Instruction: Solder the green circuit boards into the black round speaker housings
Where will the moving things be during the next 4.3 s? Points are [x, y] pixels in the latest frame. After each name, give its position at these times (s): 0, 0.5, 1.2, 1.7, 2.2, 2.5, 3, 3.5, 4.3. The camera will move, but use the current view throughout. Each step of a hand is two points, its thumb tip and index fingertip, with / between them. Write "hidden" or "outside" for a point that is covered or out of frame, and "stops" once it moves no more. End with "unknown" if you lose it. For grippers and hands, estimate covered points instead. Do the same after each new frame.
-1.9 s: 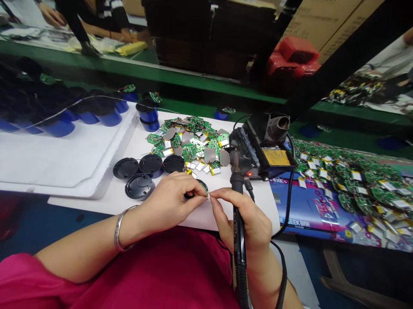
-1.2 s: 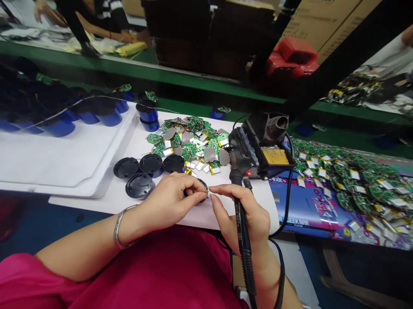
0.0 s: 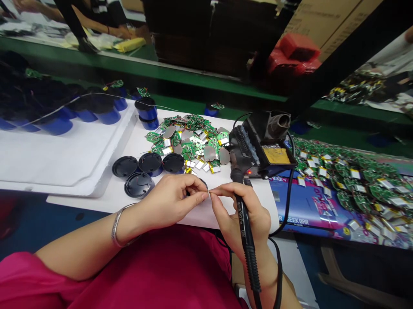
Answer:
black soldering iron: [244, 220] [223, 215] [223, 215] [236, 221] [262, 249] [255, 253] [254, 254] [267, 231] [237, 225]
left hand: [207, 194]/[208, 197] [198, 196]/[199, 202] [195, 196]/[196, 201] [195, 199]/[195, 205] [195, 201]/[195, 207] [198, 200]/[197, 207] [199, 201]/[197, 208] [202, 199]/[200, 206] [204, 201]/[204, 206]
right hand: [216, 197]/[220, 188] [209, 205]/[207, 196] [207, 209]/[203, 199] [219, 213]/[217, 198] [260, 245]/[262, 244] [249, 248]/[253, 267] [246, 249]/[255, 272] [246, 232]/[262, 211] [213, 209]/[217, 200]

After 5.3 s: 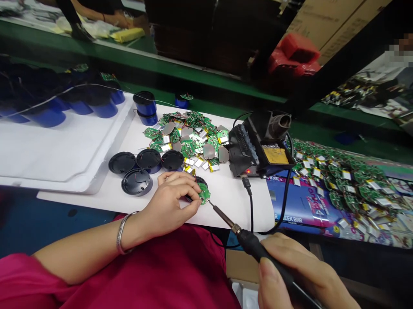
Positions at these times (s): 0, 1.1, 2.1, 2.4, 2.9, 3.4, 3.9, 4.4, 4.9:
black soldering iron: [265, 256] [243, 251] [252, 233] [255, 228] [229, 225] [220, 228] [218, 225] [218, 226] [231, 226]
left hand: [197, 198]/[198, 204] [198, 198]/[198, 206] [198, 199]/[197, 206] [198, 199]/[198, 207] [198, 199]/[198, 206] [189, 196]/[190, 203] [189, 193]/[190, 200] stops
right hand: [265, 255]/[264, 244] [233, 245]/[241, 244] unknown

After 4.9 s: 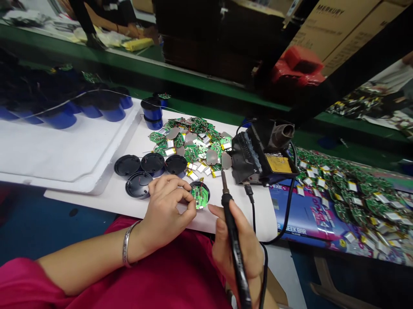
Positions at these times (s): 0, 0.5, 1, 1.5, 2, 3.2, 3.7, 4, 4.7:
black soldering iron: [233, 233] [268, 240] [266, 231] [262, 229] [260, 228] [257, 233] [258, 237] [260, 225] [224, 226]
right hand: [218, 220]/[227, 201] [251, 221]/[252, 222] [242, 215]/[248, 220] [237, 214]/[246, 219] [233, 215]/[244, 218] [231, 217]/[242, 225] [236, 220]/[246, 227] [239, 211]/[243, 197] [212, 213]/[205, 201]

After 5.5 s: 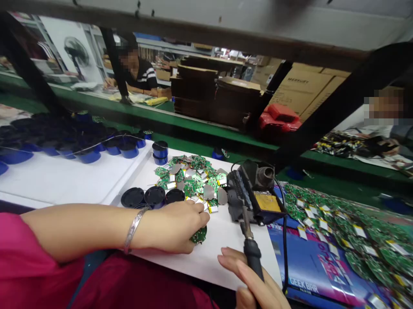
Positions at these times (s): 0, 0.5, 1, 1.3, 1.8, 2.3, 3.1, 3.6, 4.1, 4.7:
black soldering iron: hidden hidden [241, 225] [225, 178] [214, 181] [214, 179] [211, 178] [232, 190] [259, 239] [257, 250]
green circuit board: [199, 234] [186, 186] [173, 141] stops
black and blue round speaker housing: [196, 232] [201, 139] [167, 141] stops
black and blue round speaker housing: [175, 197] [175, 197] [175, 197] [175, 197] [175, 197] [175, 197] [175, 197] [175, 197] [175, 202] [188, 224]
left hand: [191, 241]/[202, 231] [206, 142]/[203, 138] [183, 141]/[181, 138] [143, 167]/[143, 169] [128, 170]/[129, 173] [128, 171]/[128, 175] [128, 172]/[129, 176] [133, 175]/[133, 178] [185, 207]/[186, 187] [198, 214]/[192, 200]

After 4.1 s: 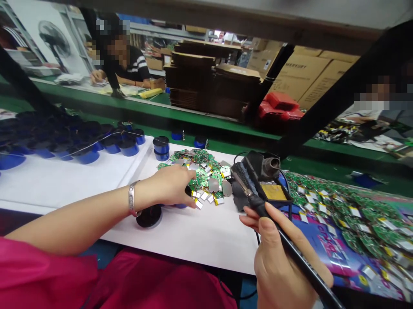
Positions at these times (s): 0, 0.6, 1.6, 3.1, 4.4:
black soldering iron: [274, 229] [275, 240] [264, 255] [228, 252] [230, 245]
black and blue round speaker housing: [183, 197] [199, 218] [201, 223] stops
green circuit board: hidden [202, 182] [206, 188] [207, 216] [210, 220]
left hand: [193, 201]/[192, 182] [207, 208]/[199, 194] [204, 184]/[197, 186] [196, 213]/[198, 195] [207, 220]/[213, 201]
right hand: [260, 216]/[268, 205] [258, 221]/[263, 210] [236, 223]/[240, 209] [212, 227]/[214, 222] [215, 226]/[212, 216]

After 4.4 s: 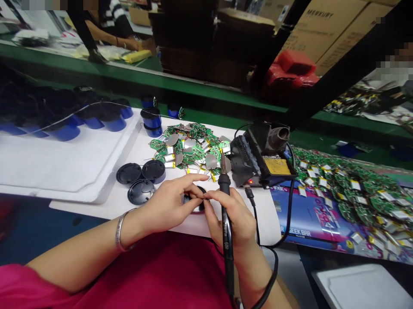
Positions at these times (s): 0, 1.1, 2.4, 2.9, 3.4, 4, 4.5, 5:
black soldering iron: [226, 221] [235, 228] [231, 228] [235, 226] [235, 225] [225, 231] [265, 252] [243, 261]
green circuit board: [206, 197] [215, 197] [203, 202] [203, 204] [202, 204] [203, 201] stops
left hand: [202, 197]/[209, 178] [192, 186]/[196, 175] [199, 198]/[202, 200] [203, 200]/[206, 203] [203, 197]/[205, 200] [200, 204]/[199, 210] stops
right hand: [211, 203]/[207, 193] [219, 205]/[222, 199] [210, 206]/[214, 197] [212, 202]/[216, 195] [212, 201]/[216, 195] [210, 212]/[210, 202] [262, 252]/[262, 231] [240, 262]/[248, 258]

